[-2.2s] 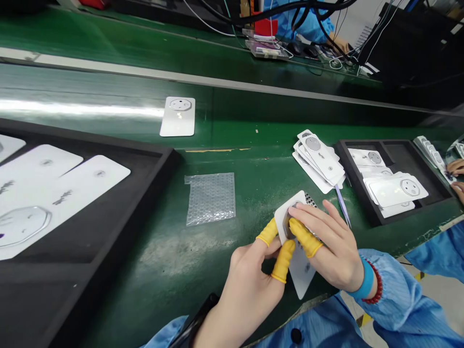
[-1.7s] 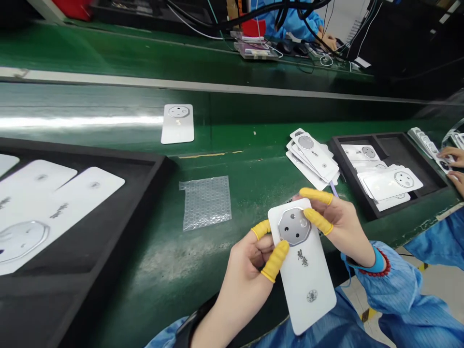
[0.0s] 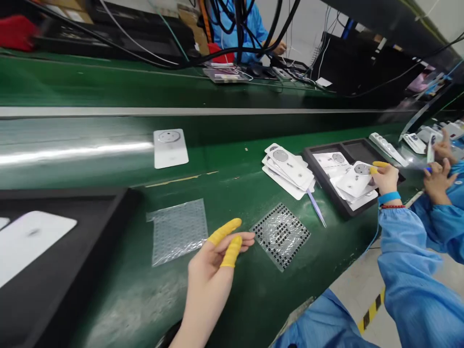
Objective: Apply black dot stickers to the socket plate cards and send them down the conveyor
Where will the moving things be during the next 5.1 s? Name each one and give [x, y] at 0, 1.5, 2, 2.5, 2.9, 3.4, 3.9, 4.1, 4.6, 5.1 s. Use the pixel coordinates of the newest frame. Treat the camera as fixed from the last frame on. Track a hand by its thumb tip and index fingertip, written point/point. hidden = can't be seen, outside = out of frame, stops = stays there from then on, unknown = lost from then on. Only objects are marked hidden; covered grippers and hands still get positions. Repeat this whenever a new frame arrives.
white socket plate card: [170, 148] [170, 148] [170, 148] [170, 148] [170, 148] [222, 133] [216, 126] [249, 165] [285, 242] [277, 248]
clear sheet of black dot stickers: [281, 236] [265, 256] [269, 255] [267, 253] [272, 245] [272, 252] [252, 243] stops
left hand: [242, 235]/[238, 230] [268, 246]/[267, 240] [270, 244]/[263, 247] [262, 238]/[257, 242] [264, 235]/[256, 240] [228, 154]/[211, 144] [222, 130]/[216, 130] [244, 176]/[232, 169] [277, 265]/[269, 236] [278, 283]/[268, 247]
right hand: [367, 160]/[367, 161] [277, 243]/[264, 257] [281, 240]/[263, 248] unknown

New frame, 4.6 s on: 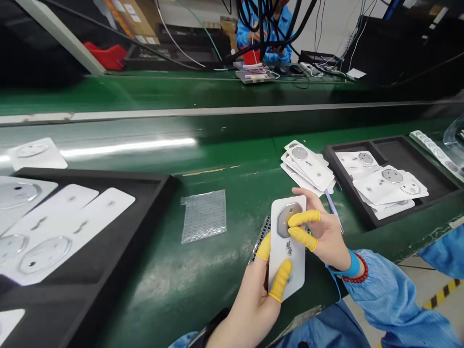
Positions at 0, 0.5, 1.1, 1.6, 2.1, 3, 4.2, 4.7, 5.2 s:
white socket plate card: [288, 247] [284, 252] [286, 253] [284, 257] [216, 236] [261, 271] [265, 277] [266, 266] [268, 276]
clear sheet of black dot stickers: [262, 239] [262, 239] [262, 239] [262, 239] [284, 247] [280, 255] [299, 224] stops
left hand: [286, 265]/[281, 234] [286, 284]/[280, 245] [281, 274]/[280, 245] [290, 269]/[279, 241] [217, 222]/[210, 203] [265, 244]/[262, 257] [268, 278]/[271, 263] [260, 276]/[268, 237] [260, 288]/[272, 277]
right hand: [292, 231]/[293, 226] [294, 238]/[304, 213] [296, 252]/[310, 215] [287, 245]/[300, 215] [293, 229]/[289, 232] [269, 250]/[265, 260] [262, 252]/[258, 252] [265, 254]/[270, 233] [265, 264]/[270, 234]

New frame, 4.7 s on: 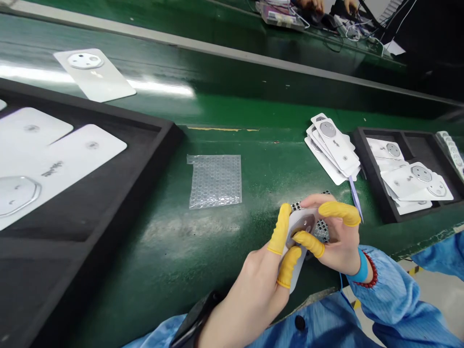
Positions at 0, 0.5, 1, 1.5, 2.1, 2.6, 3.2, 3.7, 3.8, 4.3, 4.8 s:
white socket plate card: [297, 247] [298, 257] [300, 263] [294, 284] [292, 286] [290, 281] [284, 265] [289, 281] [290, 280] [293, 272] [296, 265]
left hand: [288, 256]/[302, 217] [288, 268]/[304, 260] [291, 272]/[307, 261] [301, 269]/[302, 257] [303, 263]/[300, 264] [304, 250]/[303, 245] [300, 242]/[292, 229] [304, 251]/[301, 237] [303, 253]/[303, 246] [299, 253]/[305, 245] [293, 261]/[312, 232]
right hand: [299, 235]/[315, 214] [301, 246]/[309, 215] [301, 241]/[303, 218] [294, 243]/[296, 216] [294, 243]/[294, 216] [305, 231]/[291, 214] [299, 233]/[284, 214] [307, 237]/[295, 218] [309, 237]/[296, 220] [310, 240]/[298, 222] [311, 239]/[298, 225]

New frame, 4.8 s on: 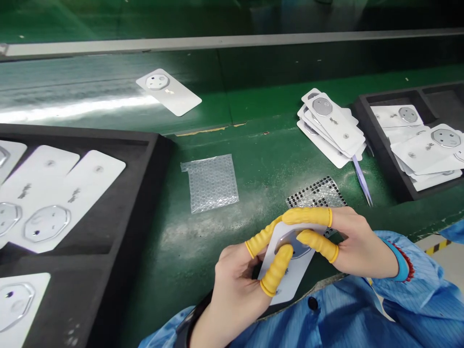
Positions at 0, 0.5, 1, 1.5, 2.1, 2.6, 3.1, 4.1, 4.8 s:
white socket plate card: [289, 262] [289, 262] [290, 252] [288, 273] [289, 271] [296, 241] [451, 148] [437, 142] [437, 142]
clear sheet of black dot stickers: [317, 197] [317, 197] [317, 197] [317, 197] [317, 197] [317, 197] [317, 197] [295, 222] [295, 227]
left hand: [288, 257]/[297, 230] [283, 255]/[291, 231] [284, 249]/[282, 228] [291, 240]/[289, 230] [296, 247]/[288, 232] [279, 228]/[274, 213] [267, 214]/[260, 202] [283, 221]/[269, 197] [283, 231]/[274, 197]
right hand: [302, 235]/[281, 224] [305, 239]/[286, 223] [302, 236]/[283, 220] [301, 224]/[283, 206] [298, 230]/[279, 215] [327, 197]/[316, 175] [460, 123]/[454, 115] [294, 229]/[285, 230] [303, 222]/[289, 234]

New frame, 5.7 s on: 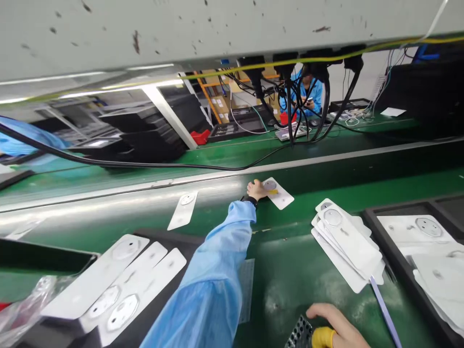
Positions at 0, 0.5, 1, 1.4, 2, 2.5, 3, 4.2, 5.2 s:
white socket plate card: [262, 256] outside outside outside outside outside outside outside [220, 332]

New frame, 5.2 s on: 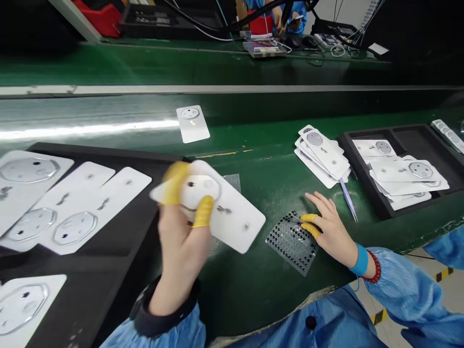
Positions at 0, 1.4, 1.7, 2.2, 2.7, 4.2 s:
white socket plate card: [216, 207] [282, 255] [282, 255] [282, 255] [282, 255] [275, 245]
clear sheet of black dot stickers: [293, 242] [290, 233] [288, 232] [289, 230] [287, 229] [272, 208]
left hand: [221, 200]/[220, 186] [285, 227]/[286, 239] [284, 226]/[285, 236] [284, 224]/[285, 236] [284, 222]/[278, 241] [271, 256]/[271, 222]
right hand: [306, 223]/[300, 221] [288, 227]/[287, 230] [287, 225]/[284, 225] [288, 225]/[284, 225] [292, 225]/[282, 225] [270, 239]/[279, 223]

